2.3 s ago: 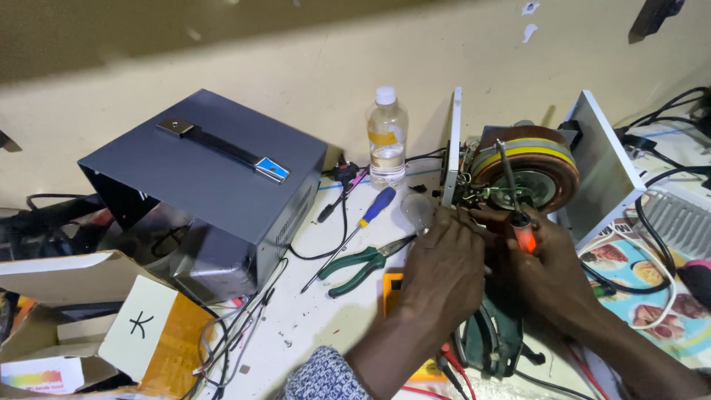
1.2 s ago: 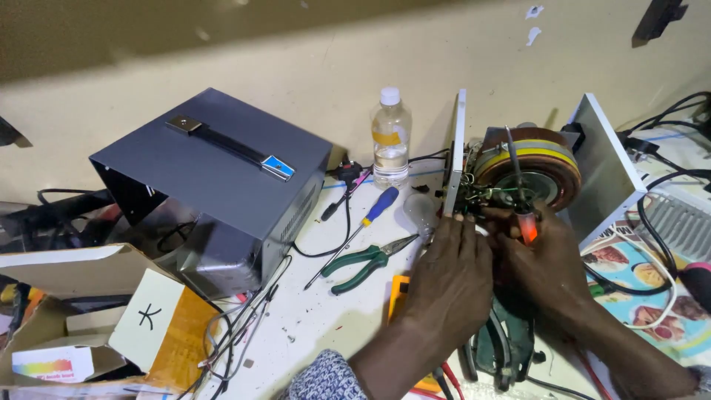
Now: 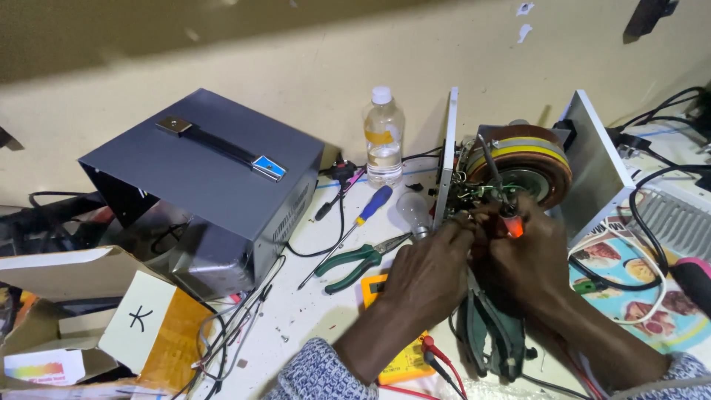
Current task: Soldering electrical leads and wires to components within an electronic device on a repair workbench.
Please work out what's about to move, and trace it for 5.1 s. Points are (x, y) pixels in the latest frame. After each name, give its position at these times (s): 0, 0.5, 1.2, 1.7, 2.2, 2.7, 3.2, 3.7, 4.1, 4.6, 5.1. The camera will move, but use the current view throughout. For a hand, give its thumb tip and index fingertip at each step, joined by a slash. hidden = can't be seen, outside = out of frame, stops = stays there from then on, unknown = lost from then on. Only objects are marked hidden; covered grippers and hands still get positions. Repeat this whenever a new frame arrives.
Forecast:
soldering iron with glowing red handle: (508, 209) (548, 213) (500, 210) (503, 219) (499, 220) (489, 223) (480, 217) (488, 221) stops
left hand: (458, 261)/(468, 240) (466, 215)/(479, 224) (467, 221)/(460, 234) (462, 237)/(459, 228) (457, 233)/(455, 244) (444, 267)/(458, 241) (447, 259)/(452, 246) (447, 258)/(456, 236) (453, 250)/(454, 237) (451, 247)/(456, 233) (444, 253)/(454, 232)
right hand: (483, 219)/(491, 213) (492, 208)/(504, 196) (487, 215)/(508, 217) (487, 228)/(493, 229) (493, 248)/(480, 239) (474, 255)/(451, 226) (478, 253)/(457, 221) (480, 244)/(458, 214) (487, 247)/(475, 234) stops

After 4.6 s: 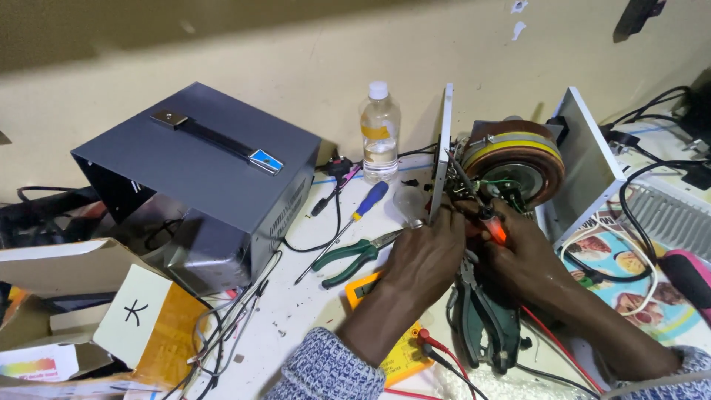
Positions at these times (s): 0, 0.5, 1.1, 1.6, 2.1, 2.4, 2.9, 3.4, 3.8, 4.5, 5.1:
soldering iron with glowing red handle: (487, 214) (484, 212) (540, 208) (555, 250) (533, 247) (592, 263) (636, 183) outside outside outside outside
open voltage regulator chassis with toroidal coil: (515, 167) (515, 167) (515, 167) (515, 167) (515, 167) (515, 167) (517, 175) (537, 188) (555, 204) (568, 200) (607, 193)
left hand: (448, 244)/(453, 230) (442, 250)/(451, 229) (447, 244)/(460, 211) (436, 249)/(458, 215) (421, 251)/(454, 228) (421, 246)/(453, 220) (417, 243)/(453, 228) (456, 261)/(472, 260) (484, 279)/(485, 273) (488, 292)/(499, 275) (502, 239)/(492, 258)
right hand: (483, 243)/(474, 229) (481, 243)/(473, 226) (525, 231)/(504, 228) (561, 260)/(550, 267) (534, 259)/(530, 254) (614, 280)/(595, 268) (557, 218)/(616, 215) (619, 222)/(670, 223) (628, 242)/(693, 235) (681, 224)/outside outside

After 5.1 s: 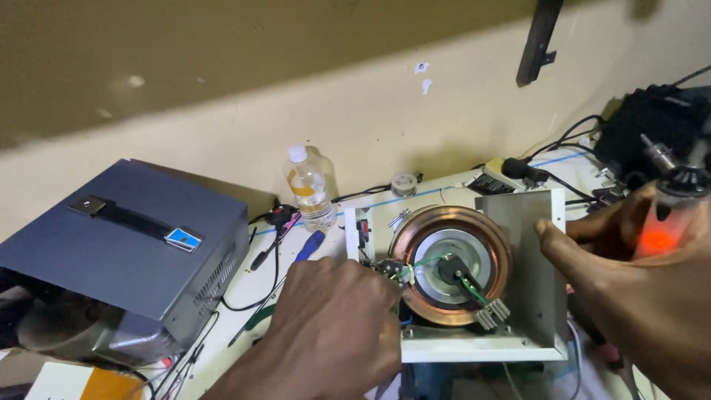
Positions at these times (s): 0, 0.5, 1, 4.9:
soldering iron with glowing red handle: (678, 200) (649, 181) (651, 208) hidden
left hand: (369, 319)/(357, 340) (402, 386)/(364, 346) (386, 333)/(390, 336) (403, 334)/(397, 326)
right hand: (542, 213)/(560, 273) (537, 231)/(583, 219) (539, 230)/(573, 260) unknown

